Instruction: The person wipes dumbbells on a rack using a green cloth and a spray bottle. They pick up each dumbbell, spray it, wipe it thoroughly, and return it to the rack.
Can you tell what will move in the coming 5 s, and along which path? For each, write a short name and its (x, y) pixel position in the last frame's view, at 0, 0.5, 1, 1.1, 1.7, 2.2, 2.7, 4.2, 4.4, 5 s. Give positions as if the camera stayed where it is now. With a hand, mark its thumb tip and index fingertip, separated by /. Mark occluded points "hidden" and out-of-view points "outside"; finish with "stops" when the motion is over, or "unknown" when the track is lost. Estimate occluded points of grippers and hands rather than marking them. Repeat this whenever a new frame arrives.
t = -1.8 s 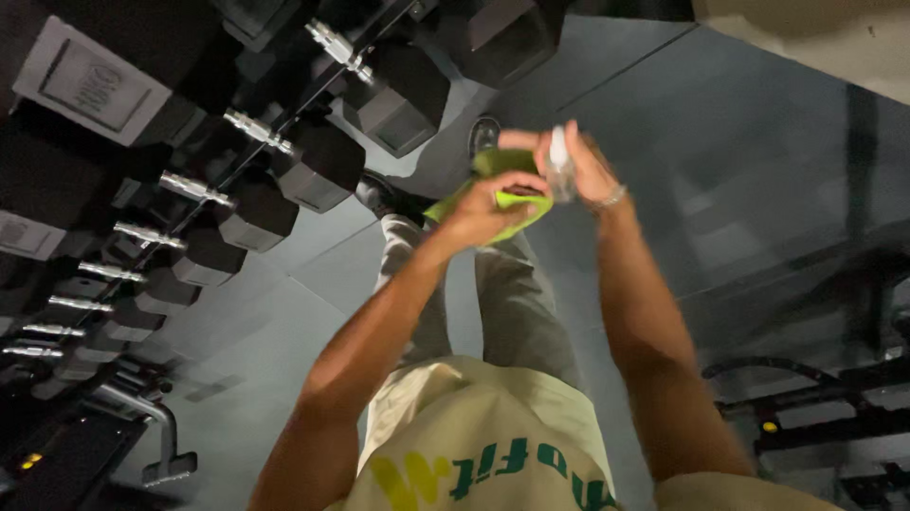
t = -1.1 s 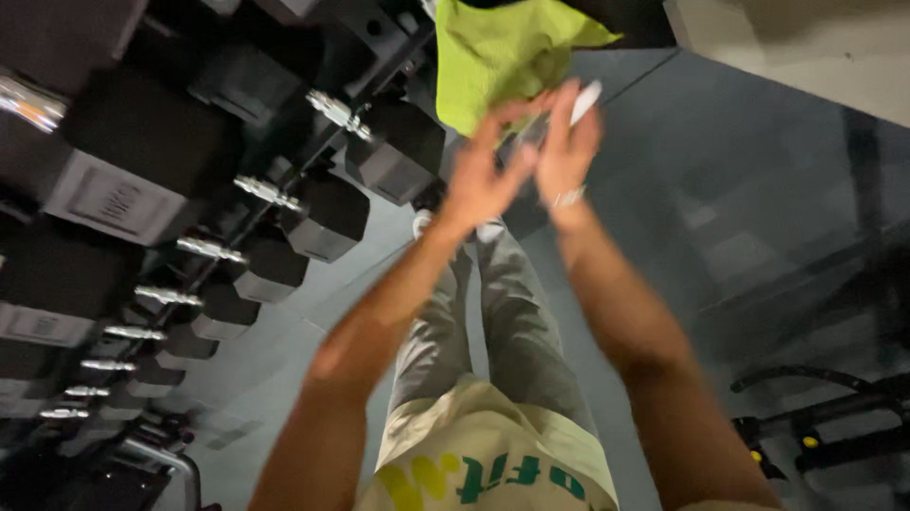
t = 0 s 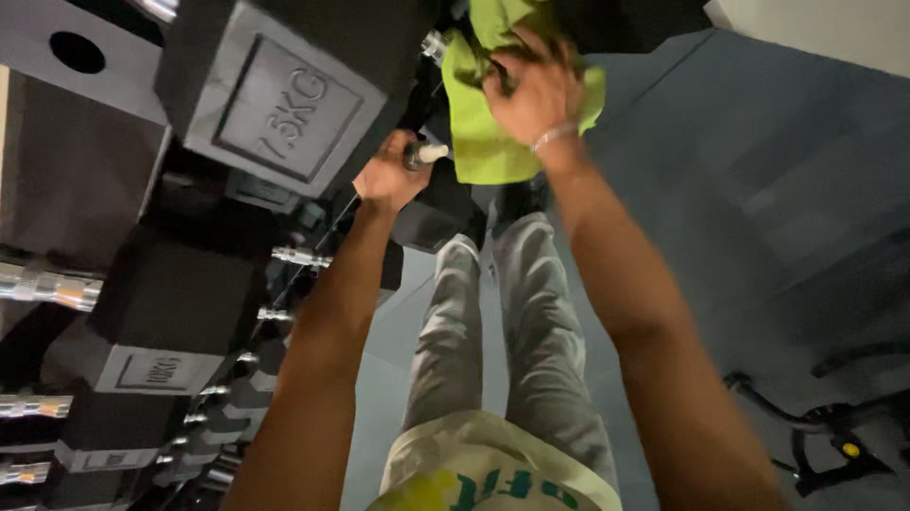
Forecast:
green cloth: (512, 102) (543, 114) (511, 182) (553, 161) (547, 119) (460, 154) (539, 102) hidden (393, 78) (455, 30)
left hand: (427, 158)/(410, 144) (429, 156)/(413, 144) (423, 148)/(412, 137) (414, 141)/(405, 128) (420, 152)/(409, 140) (423, 152)/(407, 139) (434, 154)/(421, 142) (425, 152)/(413, 140) (423, 143)/(411, 137) (417, 144)/(401, 132)
right hand: (498, 82)/(503, 65) (565, 60)/(554, 45) (505, 135)/(509, 113) (512, 116)/(529, 86) (474, 156)/(472, 139) (467, 161)/(473, 124) (489, 71)/(498, 28) unknown

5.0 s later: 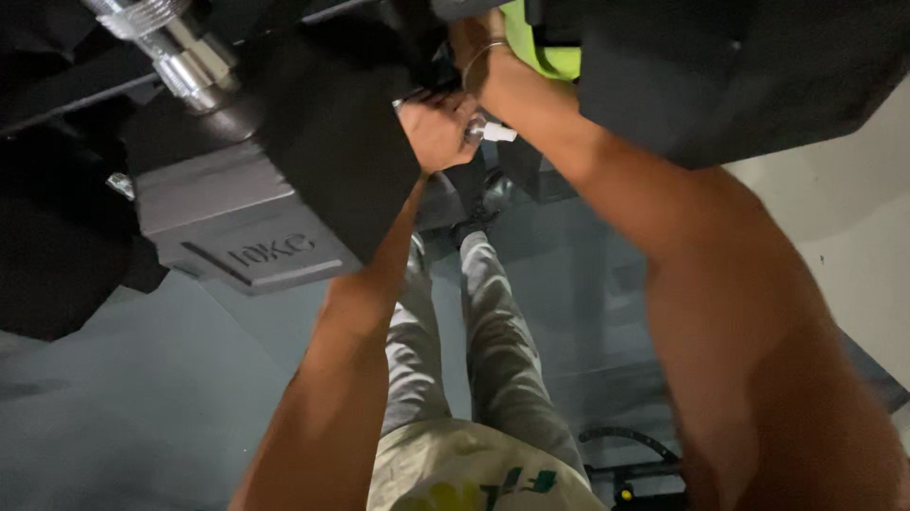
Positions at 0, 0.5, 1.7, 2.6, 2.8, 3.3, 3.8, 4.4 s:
green cloth: (540, 48) (552, 44) hidden (549, 208) (576, 249) (580, 313) (582, 300) (429, 182)
small clear spray bottle with white nozzle: (485, 131) (482, 141) (478, 133) (506, 333) (445, 338) (431, 258) (432, 297) (394, 120)
left hand: (474, 127)/(468, 107) (473, 128)/(464, 120) (470, 128)/(465, 111) (528, 344)/(517, 316) (474, 362)/(455, 330) (430, 227)/(433, 260) (441, 262)/(430, 291) (394, 137)/(403, 93)
right hand: (477, 62)/(472, 41) (539, 42)/(539, 30) (566, 96)/(564, 83) (524, 237)/(526, 204) (566, 254)/(576, 220) (593, 315)/(602, 289) (582, 301)/(590, 271) (439, 181)/(479, 175)

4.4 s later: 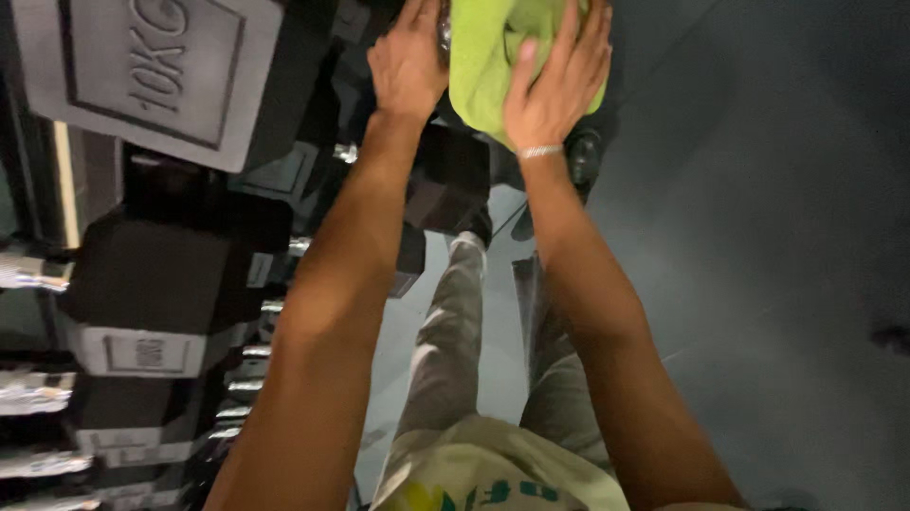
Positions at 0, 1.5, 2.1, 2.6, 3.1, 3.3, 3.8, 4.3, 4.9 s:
green cloth: (512, 60) (508, 65) (575, 94) (589, 81) (518, 65) (507, 74) (522, 92) (501, 71) (574, 78)
small clear spray bottle with white nozzle: (445, 31) (448, 38) (447, 36) (456, 22) (470, 47) (482, 33) (425, 102) (424, 128) (508, 61)
left hand: (458, 51)/outside (450, 50)/(448, 1) (464, 48)/(451, 5) (457, 39)/outside (458, 52)/(457, 17) (477, 53)/(461, 26) (443, 99)/(414, 80) (442, 129)/(417, 119) (520, 61)/(488, 57)
right hand: (521, 47)/(564, 1) outside (534, 1)/outside (522, 63)/(538, 39) (489, 59)/(526, 10) (487, 70)/(501, 12) (507, 132)/(485, 109) (496, 127)/(474, 77) (543, 52)/(550, 1)

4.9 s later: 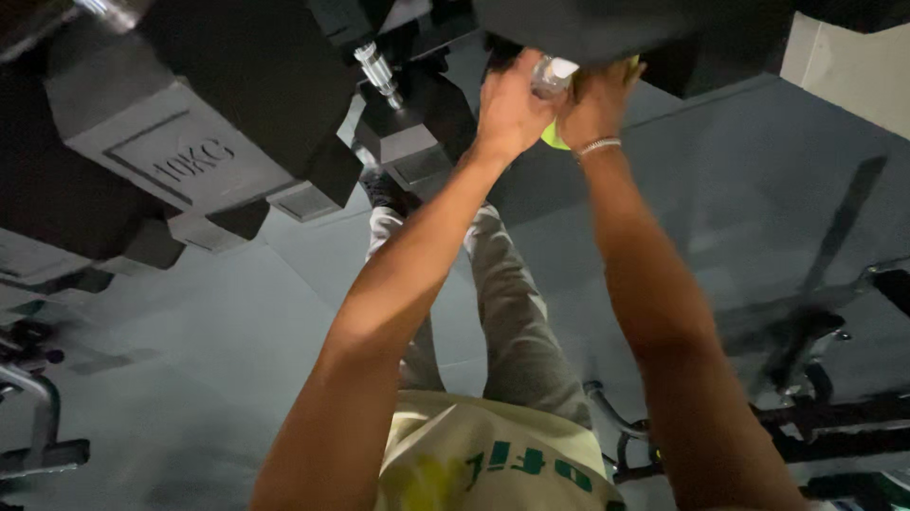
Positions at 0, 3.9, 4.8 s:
green cloth: (566, 119) hidden outside
small clear spray bottle with white nozzle: (552, 75) hidden (502, 112)
left hand: (560, 83)/(539, 60) (563, 46)/(540, 30) (517, 113)/(493, 103)
right hand: (558, 83)/(584, 49) outside outside

